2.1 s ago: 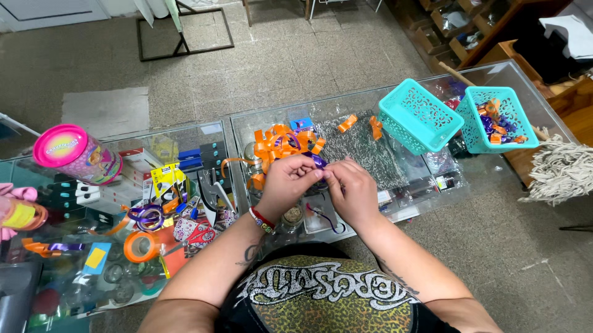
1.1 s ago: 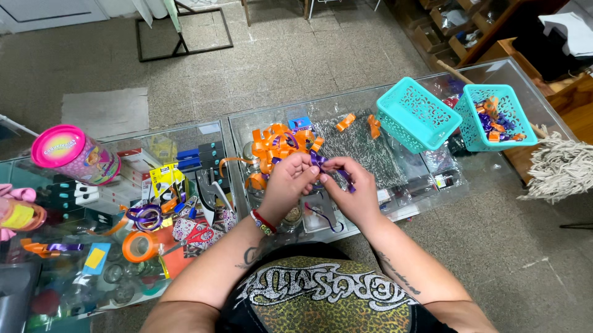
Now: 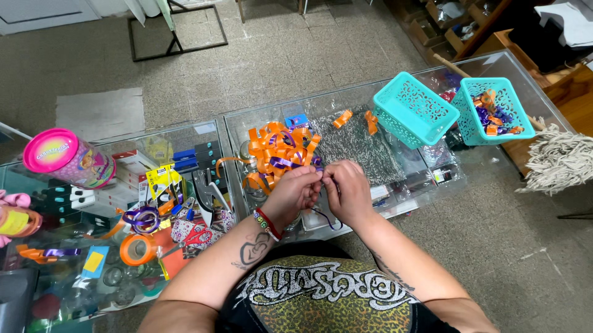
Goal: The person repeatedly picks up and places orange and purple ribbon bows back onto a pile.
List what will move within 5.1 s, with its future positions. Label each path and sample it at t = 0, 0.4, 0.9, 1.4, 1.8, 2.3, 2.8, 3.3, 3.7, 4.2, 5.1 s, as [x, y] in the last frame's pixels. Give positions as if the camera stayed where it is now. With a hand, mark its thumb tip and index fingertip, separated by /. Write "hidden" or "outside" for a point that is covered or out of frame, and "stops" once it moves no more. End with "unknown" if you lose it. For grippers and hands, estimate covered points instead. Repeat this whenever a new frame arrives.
purple ribbon bow: [321, 172] [320, 173] [321, 169] [324, 188] stops
orange ribbon bow: [371, 122] [371, 122] [371, 122] [369, 121] [351, 128] [314, 156] [318, 168] [321, 169] [321, 163] [355, 162] [323, 173]
left hand: [322, 174]/[320, 178] [319, 167]/[319, 174] [306, 160]/[305, 163] [281, 175]/[275, 183] [284, 161]/[286, 158] [317, 163]/[321, 157] [315, 164]/[316, 169] [319, 164]/[321, 167] [308, 158]/[312, 164] [326, 190]/[328, 194] [312, 164]/[306, 152]
right hand: [325, 177]/[326, 179] [329, 175]/[330, 176] [331, 168]/[329, 164] [358, 142]/[362, 130] [350, 143]/[347, 135] [325, 161]/[330, 147] [325, 164]/[322, 163] [330, 166]/[328, 168] [358, 157]/[352, 161] [378, 125]/[376, 122] [322, 172]/[324, 169]

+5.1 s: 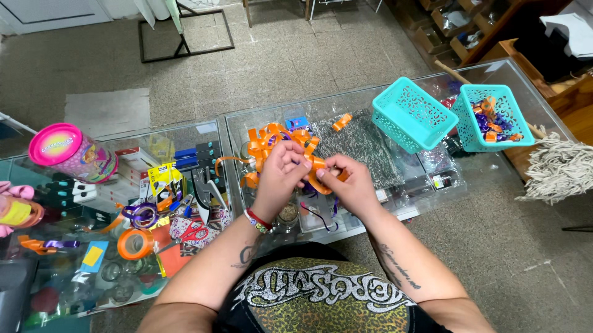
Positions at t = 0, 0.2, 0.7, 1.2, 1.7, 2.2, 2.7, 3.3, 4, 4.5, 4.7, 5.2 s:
orange ribbon bow: [320, 172] [321, 173] [318, 172] [318, 172] [321, 174] [324, 179] [330, 184] [332, 181] [296, 185] [296, 185] [296, 185] hidden
orange ribbon bow: [342, 122] [342, 122] [342, 122] [342, 122] [342, 122] [342, 122] [342, 122] [342, 122] [342, 122] [336, 125] [338, 126] [309, 144]
left hand: [309, 164]/[304, 152] [309, 167]/[313, 160] [306, 173]/[305, 171] [311, 169]/[310, 166] [312, 171]/[313, 168] [316, 181]/[317, 179] [320, 186]/[323, 187] [325, 183]/[329, 181] [292, 159]/[292, 150] [286, 157]/[288, 148] [288, 160]/[293, 154] [304, 148]/[308, 144]
right hand: [320, 172]/[322, 169] [321, 170]/[321, 169] [317, 177]/[321, 174] [318, 179]/[317, 163] [323, 169]/[322, 161] [322, 178]/[323, 174] [324, 186]/[327, 185] [330, 186]/[327, 186] [388, 159]/[390, 164] [333, 136]/[337, 119] [336, 132]/[337, 128] [302, 164]/[306, 145]

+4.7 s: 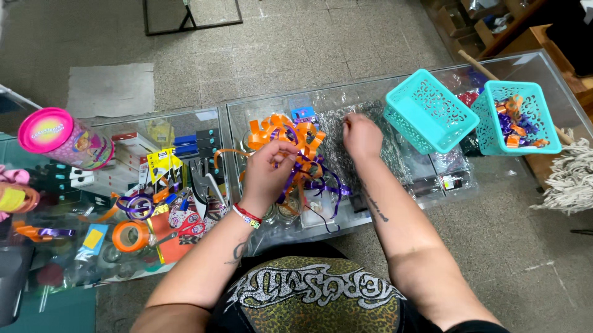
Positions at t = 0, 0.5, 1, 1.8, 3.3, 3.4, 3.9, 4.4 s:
orange ribbon bow: [347, 121] [313, 148] [318, 160] [316, 179] [322, 178] [322, 179] [335, 173] [317, 186]
left hand: [290, 158]/[296, 152] [308, 145]/[313, 141] [315, 155]/[316, 151] [320, 162]/[324, 160] [318, 160]/[322, 157] [318, 160]/[322, 158] [320, 169]/[324, 166] [322, 168]/[320, 150]
right hand: [344, 126]/[346, 122] [305, 166]/[311, 146] [322, 157]/[323, 156] [327, 166]/[328, 165] [328, 175]/[327, 172] [328, 176]/[327, 174] [373, 142]/[370, 141] [329, 173]/[330, 163]

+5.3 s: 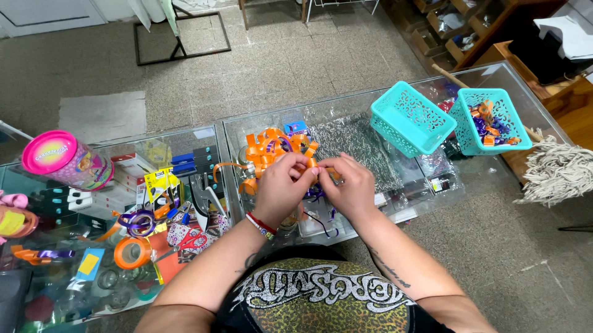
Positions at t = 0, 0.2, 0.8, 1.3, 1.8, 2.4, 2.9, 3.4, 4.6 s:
orange ribbon bow: [312, 170] [315, 168] [320, 172] [318, 176] [315, 179] [315, 180] [306, 184] [307, 185] [304, 179]
left hand: [316, 171]/[308, 164] [317, 172]/[311, 162] [314, 169]/[317, 166] [311, 173]/[319, 172] [313, 179]/[314, 177] [314, 180]/[319, 175] [307, 182]/[317, 182] [308, 184]/[318, 181] [303, 167]/[306, 166]
right hand: [319, 169]/[318, 168] [323, 168]/[321, 165] [318, 172]/[315, 168] [323, 168]/[321, 168] [321, 177]/[320, 176] [323, 177]/[319, 178] [313, 190]/[311, 186] [315, 186]/[315, 187] [308, 173]/[312, 168]

